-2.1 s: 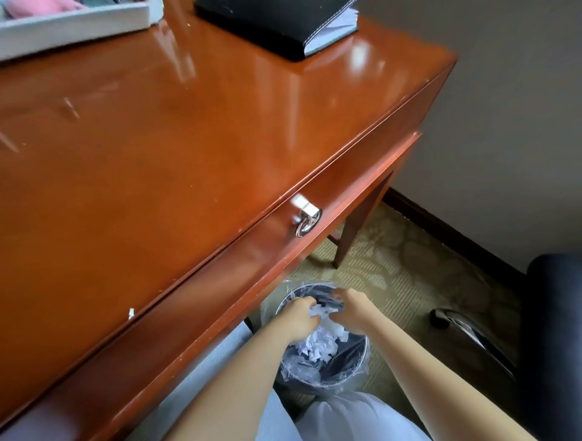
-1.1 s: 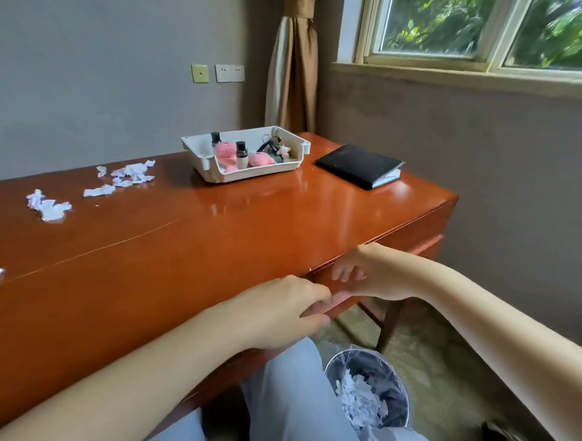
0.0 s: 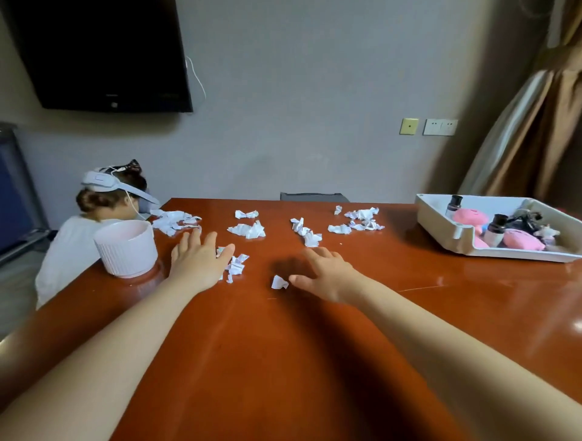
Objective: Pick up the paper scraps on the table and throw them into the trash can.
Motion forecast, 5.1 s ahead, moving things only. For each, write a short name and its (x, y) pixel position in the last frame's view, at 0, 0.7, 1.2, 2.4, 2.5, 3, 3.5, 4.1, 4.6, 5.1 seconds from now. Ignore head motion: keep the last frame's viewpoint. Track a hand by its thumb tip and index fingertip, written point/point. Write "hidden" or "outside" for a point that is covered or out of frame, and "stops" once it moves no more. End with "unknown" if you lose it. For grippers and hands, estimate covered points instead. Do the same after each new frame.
bunch of white paper scraps: (175, 221) (175, 221) (175, 221) (175, 221) (196, 219) (200, 221) (226, 243) (215, 256) (222, 258) (290, 244)
bunch of white paper scraps: (246, 228) (246, 228) (246, 228) (238, 226) (238, 226) (239, 229) (252, 255) (239, 264) (256, 269) (331, 252)
left hand: (231, 242)/(213, 228) (202, 215)/(182, 205) (200, 212)/(181, 210) (190, 204)/(168, 198) (191, 206)/(174, 203) (192, 219)/(193, 212) (227, 243)/(238, 236) (224, 270)/(229, 250) (229, 262)/(230, 260) (290, 250)/(279, 259)
right hand: (289, 275)/(296, 251) (242, 232)/(250, 213) (233, 230)/(238, 209) (237, 222)/(240, 212) (236, 221)/(239, 213) (242, 226)/(236, 217) (249, 246)/(252, 251) (230, 271)/(228, 255) (251, 264)/(248, 265) (309, 239)/(314, 237)

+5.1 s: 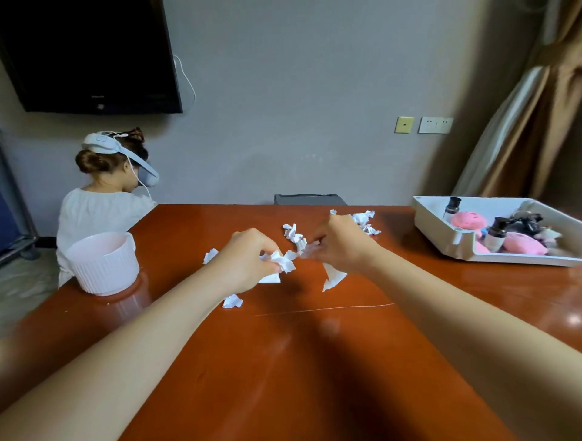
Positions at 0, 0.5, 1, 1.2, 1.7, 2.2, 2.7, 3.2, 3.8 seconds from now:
bunch of white paper scraps: (276, 266) (475, 316) outside outside outside outside hidden hidden hidden
bunch of white paper scraps: (326, 264) (523, 303) outside outside outside outside hidden hidden hidden
left hand: (282, 263)/(270, 273) (463, 308)/(450, 314) outside outside outside outside outside outside (378, 302)/(374, 275)
right hand: (303, 249)/(308, 247) (483, 274)/(477, 259) outside outside outside outside outside outside (491, 334)/(468, 330)

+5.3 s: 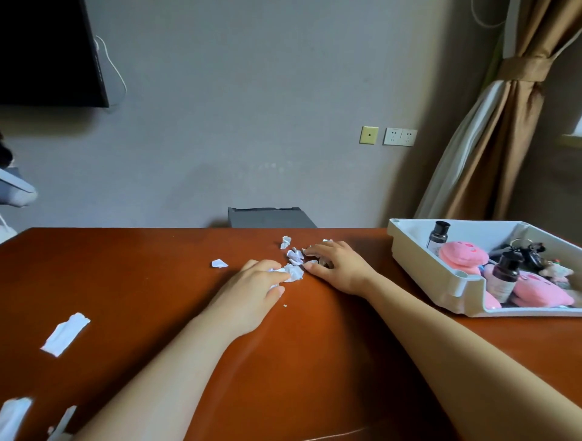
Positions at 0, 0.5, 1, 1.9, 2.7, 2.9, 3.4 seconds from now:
bunch of white paper scraps: hidden hidden (282, 284) outside hidden outside outside
bunch of white paper scraps: (319, 256) (322, 260) (333, 272) outside hidden outside outside
right hand: (306, 263)/(304, 250) (319, 260)/(316, 260) (334, 266)/(325, 270) outside unknown

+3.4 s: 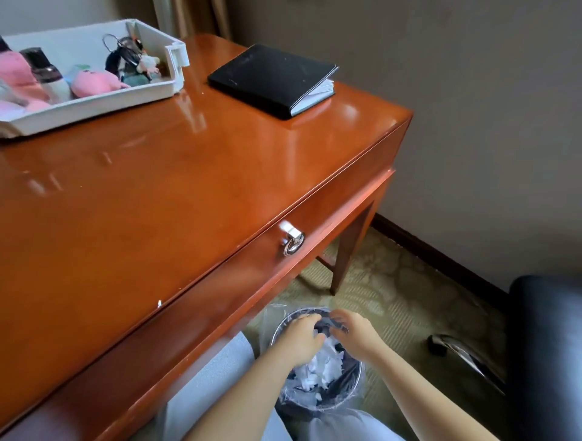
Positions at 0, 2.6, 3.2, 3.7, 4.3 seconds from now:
left hand: (323, 332)/(322, 317) outside outside outside unknown
right hand: (332, 326)/(328, 316) outside outside outside outside

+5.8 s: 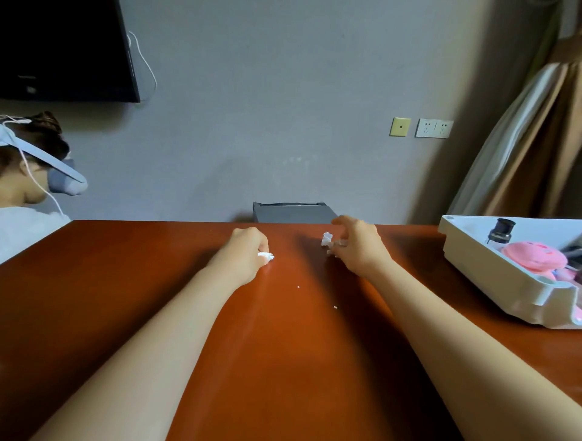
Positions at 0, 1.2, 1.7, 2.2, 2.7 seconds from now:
small bunch of white paper scraps: (266, 257) outside hidden hidden outside
small bunch of crumpled paper scraps: (331, 244) outside hidden hidden outside
left hand: (267, 253)/(267, 260) outside unknown
right hand: (333, 240)/(331, 224) outside unknown

